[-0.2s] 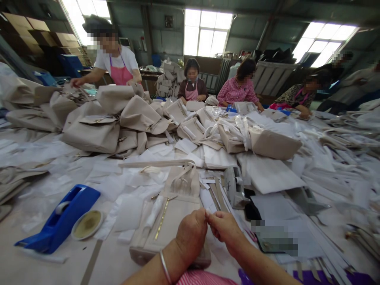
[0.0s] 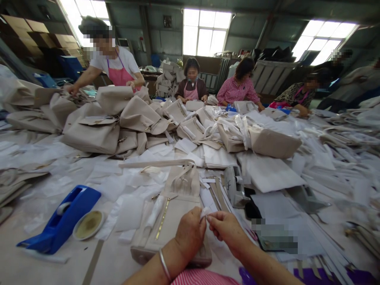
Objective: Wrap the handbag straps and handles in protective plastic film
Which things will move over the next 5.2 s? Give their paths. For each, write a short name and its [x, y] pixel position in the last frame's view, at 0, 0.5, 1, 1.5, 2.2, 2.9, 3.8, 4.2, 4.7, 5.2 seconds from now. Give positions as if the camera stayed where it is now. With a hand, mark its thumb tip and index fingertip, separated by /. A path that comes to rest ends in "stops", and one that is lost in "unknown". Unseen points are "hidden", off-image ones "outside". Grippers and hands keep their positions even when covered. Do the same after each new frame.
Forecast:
beige handbag with straps: [173, 216] [175, 213] [174, 212] [177, 218] [176, 214] [182, 222] [182, 217] [181, 216] [180, 217] [178, 221]
white foam wrap: [205, 213] [200, 217] [200, 215] [209, 221] [216, 222] [217, 219] [216, 219] [213, 215] stops
left hand: [203, 218]/[203, 219] [205, 212]/[206, 216] [201, 208]/[206, 212] [214, 213]/[215, 206] [211, 231]/[212, 238] [219, 233]/[220, 239] [216, 234]/[218, 243] [212, 227]/[210, 239] [212, 226]/[210, 238] [209, 230]/[209, 240]
right hand: [207, 217]/[209, 225] [206, 213]/[203, 218] [204, 207]/[202, 212] [214, 205]/[216, 216] [221, 208]/[219, 217] [215, 223]/[213, 224] [216, 213]/[213, 217] [246, 190]/[243, 194] [251, 201]/[248, 205] unknown

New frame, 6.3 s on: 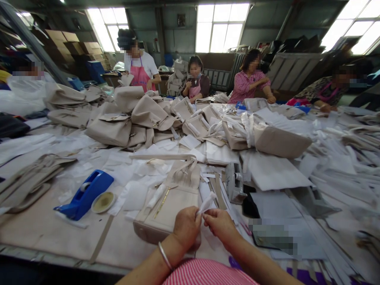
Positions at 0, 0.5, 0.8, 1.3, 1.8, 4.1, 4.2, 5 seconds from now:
beige handbag with straps: [173, 206] [174, 201] [172, 202] [174, 203] [173, 207] [158, 192] [153, 194] [147, 219]
white foam wrap: [206, 205] [200, 205] [197, 205] [197, 205] [201, 201] hidden hidden [177, 219]
right hand: [203, 215]/[203, 221] [201, 211]/[202, 218] [199, 212]/[196, 215] [204, 205]/[203, 210] [195, 208]/[194, 213] [146, 152]/[125, 146] [157, 150]/[138, 139] [140, 194]/[148, 205]

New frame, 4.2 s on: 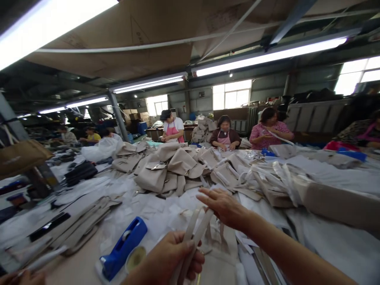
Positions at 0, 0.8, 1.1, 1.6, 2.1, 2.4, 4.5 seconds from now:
beige handbag with straps: [217, 253] outside outside [208, 266] [201, 257] [202, 255] [207, 266]
left hand: [198, 238]/[200, 244] [209, 206]/[211, 204] [207, 211]/[212, 211] [205, 280]/outside [190, 258]/[190, 273] [167, 237]/[167, 235] [157, 276]/[157, 284]
right hand: [212, 206]/[198, 196] [200, 251]/[205, 266] [201, 238]/[209, 253] [207, 242]/[214, 263] [204, 251]/[205, 265] [207, 248]/[209, 270] [212, 248]/[211, 259]

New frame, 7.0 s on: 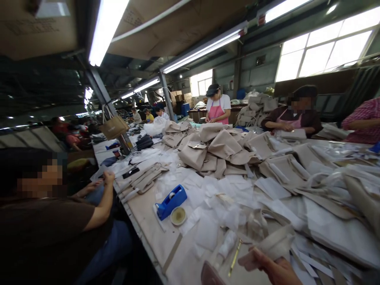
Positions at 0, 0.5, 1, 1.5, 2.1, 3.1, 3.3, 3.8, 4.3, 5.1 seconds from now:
beige handbag with straps: [249, 253] [256, 260] [245, 244] [237, 233] [259, 269] [259, 274] [259, 275] [257, 284] [259, 284] [257, 280]
clear plastic film sleeve: hidden [219, 257] [202, 225] [194, 209] [233, 247] [228, 260] [226, 261] [232, 270] [226, 280] [232, 275]
right hand: [256, 250]/[251, 255] [240, 276]/[225, 254] unknown

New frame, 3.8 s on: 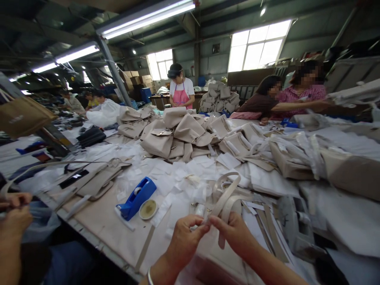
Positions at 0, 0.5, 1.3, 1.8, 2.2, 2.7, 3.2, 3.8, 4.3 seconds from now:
beige handbag with straps: [221, 245] [222, 245] [221, 242] [228, 243] [229, 243] [225, 242] [225, 245] [222, 242] [225, 241]
clear plastic film sleeve: [200, 244] [195, 256] [200, 248] [193, 258] [193, 258] [200, 253] [203, 257] [200, 251] [205, 256]
left hand: [208, 226]/[211, 228] [207, 221]/[208, 227] [208, 220]/[211, 216] [213, 228]/[211, 233] [214, 228]/[212, 234] [214, 228]/[212, 239] [210, 237]/[205, 248] [200, 222]/[202, 223] [206, 228]/[208, 243]
right hand: [212, 212]/[212, 221] [220, 213]/[220, 225] [214, 221]/[220, 237] [239, 190]/[220, 191] [236, 191]/[217, 192] [222, 210]/[210, 206] [216, 198]/[207, 207] [217, 191]/[209, 195] [217, 198]/[205, 202]

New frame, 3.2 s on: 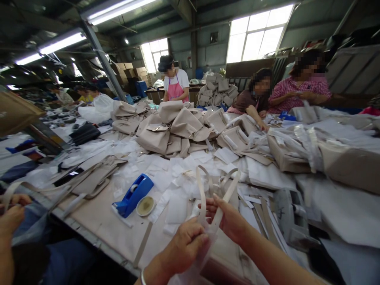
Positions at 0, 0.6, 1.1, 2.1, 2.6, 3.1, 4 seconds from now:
beige handbag with straps: [221, 244] [218, 241] [221, 239] [221, 235] [220, 240] [219, 241] [215, 237]
clear plastic film sleeve: [199, 257] [196, 250] [201, 256] [201, 238] [199, 250] [202, 248] [204, 248]
left hand: [206, 236]/[201, 248] [196, 221]/[198, 221] [202, 227]/[204, 242] [198, 223]/[198, 240] [196, 228]/[195, 247] [199, 228]/[198, 246] [200, 255]/[200, 260]
right hand: [212, 197]/[203, 205] [213, 189]/[205, 193] [213, 196]/[201, 200] [202, 207]/[194, 214] [204, 193]/[193, 198] [207, 193]/[197, 194] [210, 203]/[205, 205]

